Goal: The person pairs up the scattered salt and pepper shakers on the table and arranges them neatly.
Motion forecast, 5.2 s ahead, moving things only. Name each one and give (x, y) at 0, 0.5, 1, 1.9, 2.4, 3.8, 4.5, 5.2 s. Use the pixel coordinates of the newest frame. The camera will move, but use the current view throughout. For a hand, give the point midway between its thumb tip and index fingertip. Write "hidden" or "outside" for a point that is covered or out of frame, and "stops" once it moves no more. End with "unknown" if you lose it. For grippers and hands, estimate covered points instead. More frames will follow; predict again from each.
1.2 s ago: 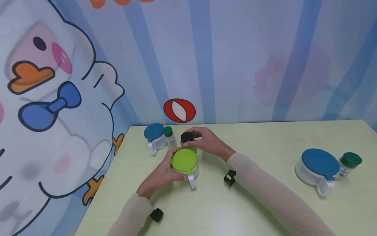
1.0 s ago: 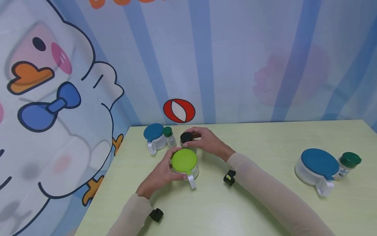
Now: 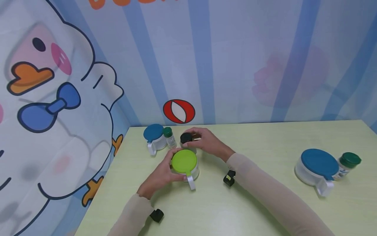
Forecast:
white seasoning pot with lime green lid: (185, 165) (186, 165) (186, 165) (186, 165) (186, 167) (191, 163) (200, 160) (213, 157)
pepper shaker with black cap: (187, 141) (187, 141) (188, 141) (187, 141) (188, 142) (205, 146) (224, 146) (242, 148)
left hand: (185, 158) (187, 158) (187, 159) (186, 159) (187, 160) (192, 157) (201, 153) (212, 151)
right hand: (184, 138) (183, 138) (183, 138) (184, 138) (183, 139) (199, 138) (217, 138) (236, 138)

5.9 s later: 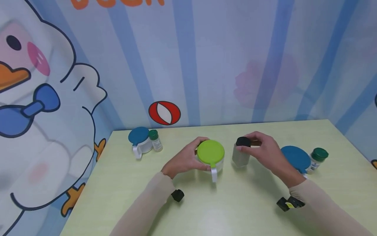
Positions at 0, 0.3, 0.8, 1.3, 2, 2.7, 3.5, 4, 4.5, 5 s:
white seasoning pot with lime green lid: (211, 156) (215, 156) (221, 158) (227, 159) (235, 160) (240, 161) stops
pepper shaker with black cap: (242, 151) (246, 153) (251, 157) (256, 158) (259, 157) (263, 158) stops
left hand: (209, 151) (213, 152) (220, 153) (225, 154) (232, 155) (237, 157) stops
right hand: (236, 141) (240, 142) (246, 144) (250, 146) (252, 146) stops

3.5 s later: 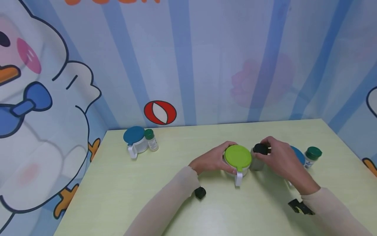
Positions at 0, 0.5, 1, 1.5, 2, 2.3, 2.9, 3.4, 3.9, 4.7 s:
left hand: (234, 156) (235, 156) (235, 156) (235, 155) (235, 154) (235, 154) (235, 153) (222, 147) (210, 145) (183, 138)
right hand: (251, 146) (250, 147) (249, 146) (250, 147) (250, 147) (250, 147) (251, 147) (243, 136) (231, 134) (204, 134)

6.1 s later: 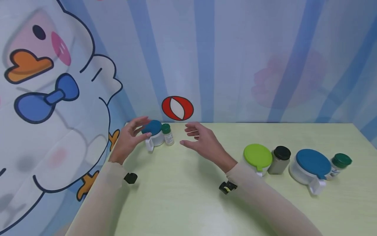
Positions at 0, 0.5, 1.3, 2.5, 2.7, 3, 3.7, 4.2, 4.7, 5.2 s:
white seasoning pot with blue lid: (153, 133) (153, 133) (153, 133) (156, 135) (156, 135) (155, 135) (155, 135) (156, 137) (161, 139) (168, 141)
small salt shaker with green cap: (167, 134) (167, 134) (167, 134) (170, 137) (170, 137) (169, 136) (172, 136) (180, 138) (186, 140) (194, 143)
left hand: (152, 125) (151, 124) (154, 126) (157, 129) (157, 129) (158, 130) (157, 129) (158, 130) (162, 132) (169, 135)
right hand: (183, 132) (175, 129) (168, 127) (167, 131) (167, 132) (167, 131) (169, 130) (175, 131) (182, 134) (190, 138)

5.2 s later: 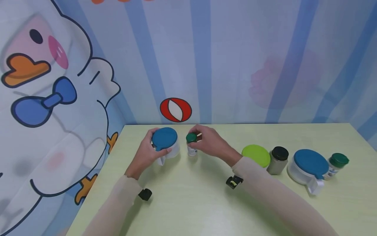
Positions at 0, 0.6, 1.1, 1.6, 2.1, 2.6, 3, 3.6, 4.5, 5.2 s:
white seasoning pot with blue lid: (166, 143) (177, 148) (184, 150) (194, 154) (202, 156) (209, 159) stops
small salt shaker with green cap: (192, 144) (205, 148) (214, 151) (221, 154) (227, 156) stops
left hand: (167, 136) (177, 141) (184, 143) (194, 147) (201, 149) (208, 152) stops
right hand: (188, 139) (200, 142) (209, 144) (217, 146) (222, 149) stops

